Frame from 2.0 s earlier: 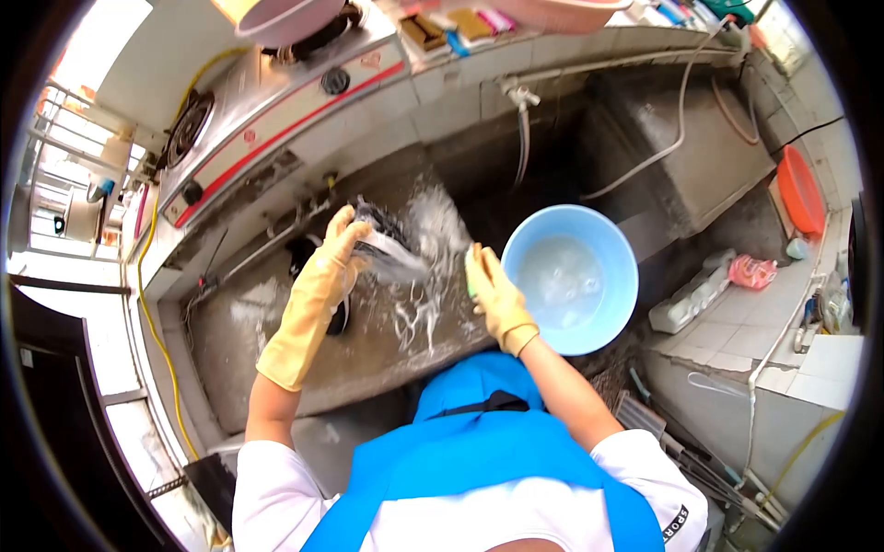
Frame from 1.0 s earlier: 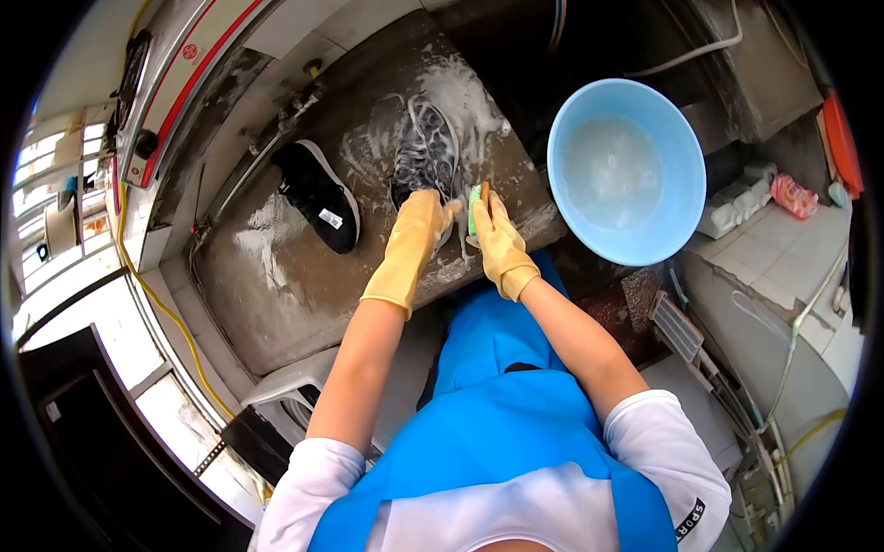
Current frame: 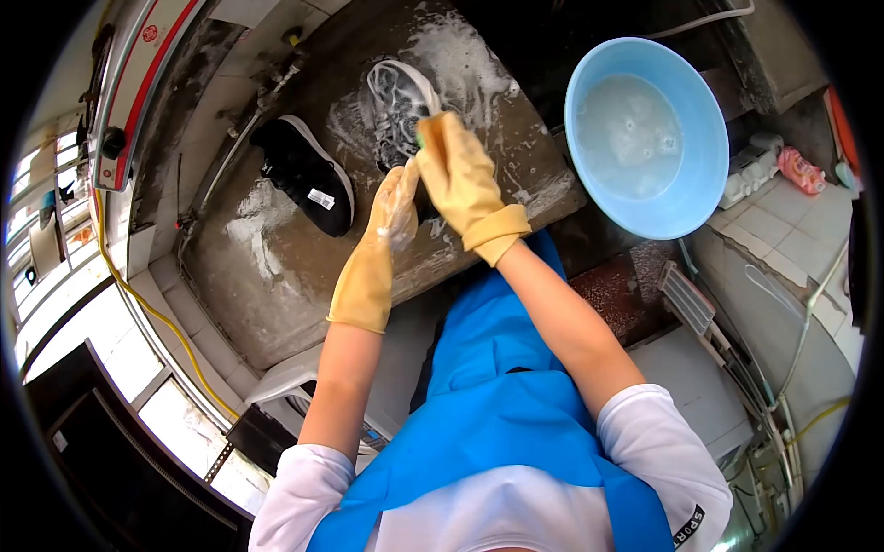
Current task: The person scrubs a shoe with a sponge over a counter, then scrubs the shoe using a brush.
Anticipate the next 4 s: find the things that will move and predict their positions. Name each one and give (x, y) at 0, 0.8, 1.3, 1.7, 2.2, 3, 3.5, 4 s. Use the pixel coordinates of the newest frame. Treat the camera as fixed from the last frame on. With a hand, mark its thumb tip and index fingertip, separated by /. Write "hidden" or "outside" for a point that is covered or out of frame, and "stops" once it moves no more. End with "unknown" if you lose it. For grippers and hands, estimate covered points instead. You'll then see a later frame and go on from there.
wooden scrub brush with green and white bristles: (430, 138) (438, 109) (462, 173) (461, 157) (412, 54) (390, 54) (416, 65) (458, 179)
left hand: (413, 166)/(419, 166) (430, 168)/(422, 160) (429, 152)/(430, 187) (429, 155)/(434, 179) (424, 151)/(432, 175) (418, 147)/(432, 155) (424, 163)/(433, 164) (409, 159)/(421, 171)
right hand: (428, 156)/(453, 118) (438, 119)/(452, 87) (459, 187)/(471, 154) (467, 173)/(470, 133) (425, 62)/(428, 45) (402, 69)/(387, 46) (439, 99)/(419, 68) (462, 180)/(467, 148)

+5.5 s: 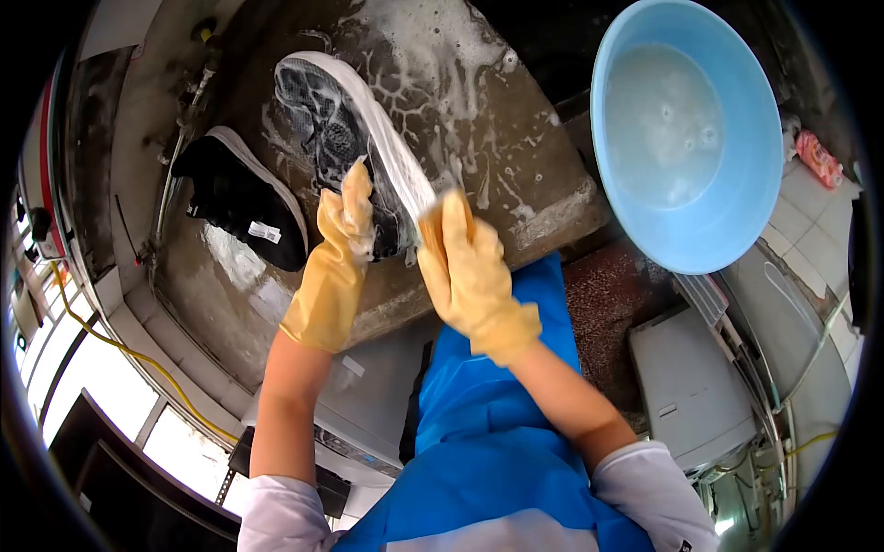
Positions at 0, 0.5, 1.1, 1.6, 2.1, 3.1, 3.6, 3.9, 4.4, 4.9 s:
soapy black sneaker with white sole: (352, 145) (352, 143) (353, 102) (381, 58) (384, 166) (350, 139) (327, 184) (353, 224) (369, 208) (360, 207)
wooden scrub brush with green and white bristles: (443, 225) (449, 214) (477, 179) (494, 144) (390, 46) (429, 223) (455, 155) (321, 56) (263, 43) (263, 43)
left hand: (338, 185)/(346, 162) (364, 182)/(366, 160) (373, 57)/(396, 91) (438, 91)/(402, 71) (358, 77)/(365, 74) (293, 88)/(337, 70) (277, 118)/(302, 124) (303, 159)/(320, 169) (303, 140)/(316, 153) (306, 139)/(318, 161)
right hand: (426, 256)/(453, 196) (432, 247)/(454, 178) (473, 209)/(499, 154) (555, 130)/(500, 120) (388, 55)/(393, 23) (381, 245)/(395, 175) (409, 179)/(429, 123) (271, 88)/(317, 39) unknown

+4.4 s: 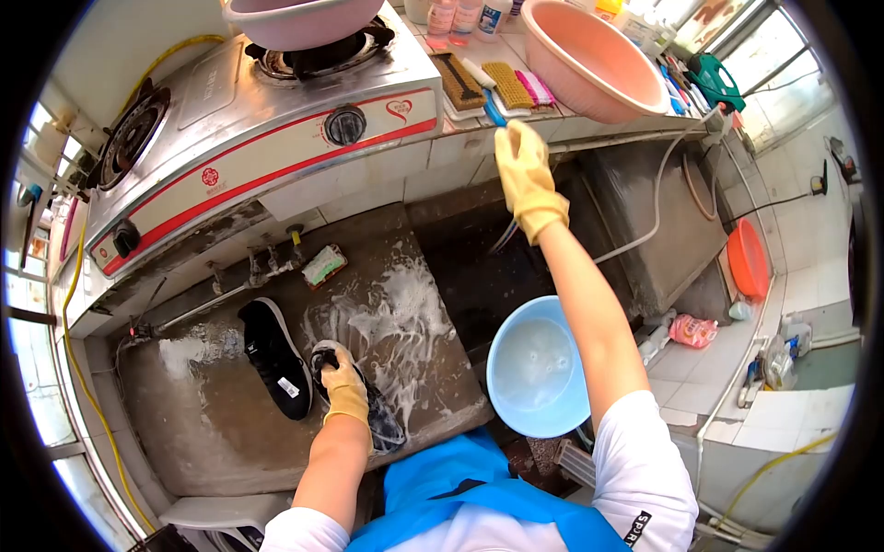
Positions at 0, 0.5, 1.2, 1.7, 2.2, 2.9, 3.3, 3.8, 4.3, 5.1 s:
soapy black sneaker with white sole: (362, 395) (358, 393) (357, 394) (363, 386) (386, 375) (380, 370) (386, 369) (389, 366) (392, 368) (395, 362)
blue-handled shoe brush: (488, 97) (488, 72) (437, 361) (439, 397) (435, 385) (412, 371) (416, 376) (420, 391) (415, 322) (423, 343)
left hand: (337, 344)/(332, 352) (340, 344)/(332, 357) (343, 345)/(330, 353) (374, 372)/(348, 350) (393, 343)/(378, 336) (379, 344)/(371, 346) (386, 344)/(380, 351) (389, 344)/(386, 347) (393, 344)/(388, 346) (402, 345)/(390, 354)
right hand: (501, 134)/(513, 124) (495, 87)/(509, 98) (431, 405)/(420, 394) (446, 423)/(444, 395) (436, 405)/(441, 384) (420, 398)/(422, 379) (419, 405)/(418, 384) (426, 418)/(426, 397) (424, 364)/(424, 351) (425, 364)/(429, 340)

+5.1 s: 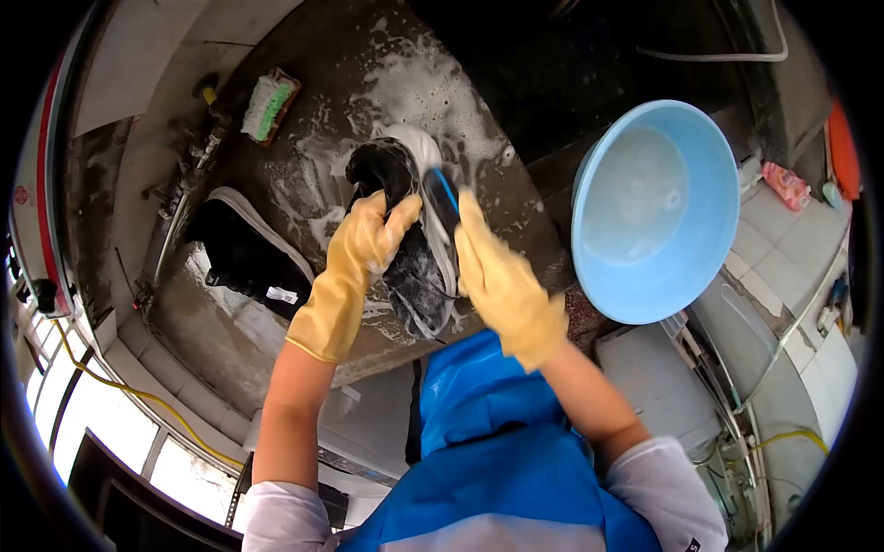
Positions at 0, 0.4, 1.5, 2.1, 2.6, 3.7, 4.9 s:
soapy black sneaker with white sole: (412, 232) (411, 233) (409, 226) (409, 223) (409, 221) (407, 187) (354, 212)
blue-handled shoe brush: (449, 203) (452, 199) (463, 246) (461, 239) (451, 223) (475, 284) (430, 282)
left hand: (415, 202)/(403, 215) (415, 204)/(403, 212) (397, 206)/(400, 195) (396, 201)/(398, 192) (399, 198)/(394, 196) (439, 194)/(414, 170) (382, 227)/(371, 229)
right hand: (459, 238)/(461, 189) (459, 237)/(466, 195) (487, 298)/(480, 263) (483, 292)/(483, 263) (465, 295)/(470, 261) (483, 311)/(480, 279) (434, 316)/(441, 280)

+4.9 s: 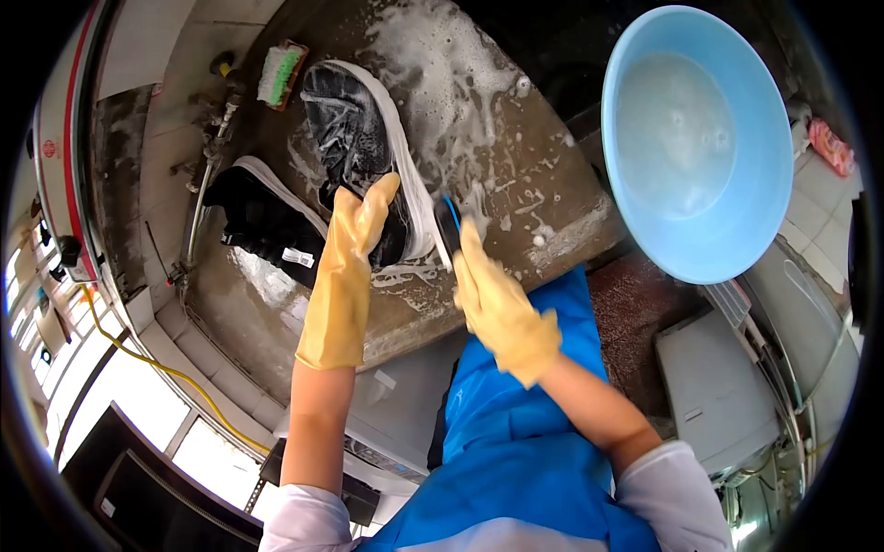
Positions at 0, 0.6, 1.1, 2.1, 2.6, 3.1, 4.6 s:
blue-handled shoe brush: (452, 235) (423, 172) (421, 158) (410, 141) (431, 261) (409, 156) (317, 48)
left hand: (389, 168)/(387, 182) (386, 174)/(395, 173) (387, 180)/(392, 180) (376, 177)/(385, 163) (372, 178)/(381, 157) (369, 179)/(380, 162) (382, 197)/(396, 175)
right hand: (457, 274)/(465, 233) (426, 218)/(443, 173) (426, 214)/(440, 158) (419, 210)/(436, 157) (423, 297)/(448, 248) (413, 205)/(425, 155) (341, 55)/(337, 36)

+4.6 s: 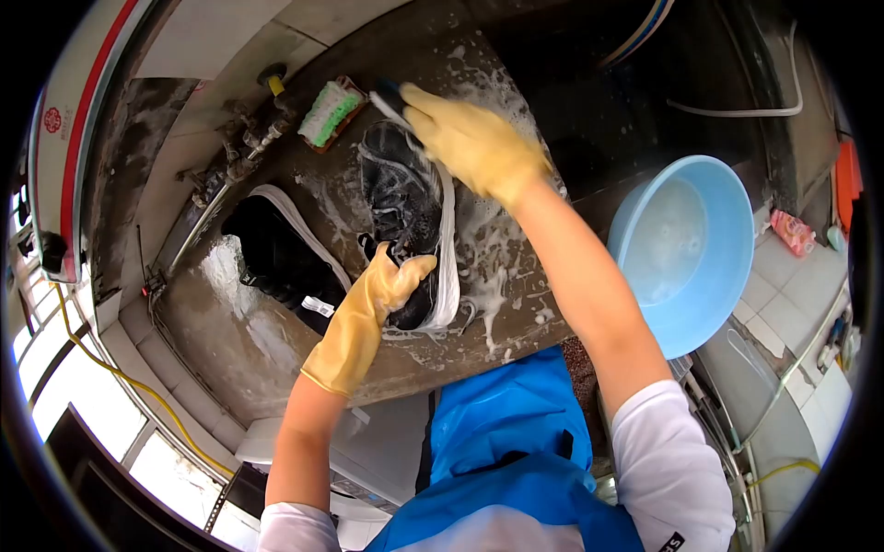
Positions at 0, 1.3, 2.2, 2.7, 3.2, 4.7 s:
blue-handled shoe brush: (401, 110) (442, 139) (464, 166) (473, 326) (469, 213) (474, 327)
left hand: (419, 267)/(431, 247) (427, 263)/(432, 254) (411, 252)/(424, 240) (407, 247)/(412, 217) (400, 239)/(414, 233) (442, 218)/(413, 218)
right hand: (428, 132)/(421, 102) (466, 161)/(458, 140) (467, 229)/(472, 185) (480, 341)/(493, 302) (471, 268)/(484, 228) (462, 355)/(484, 327)

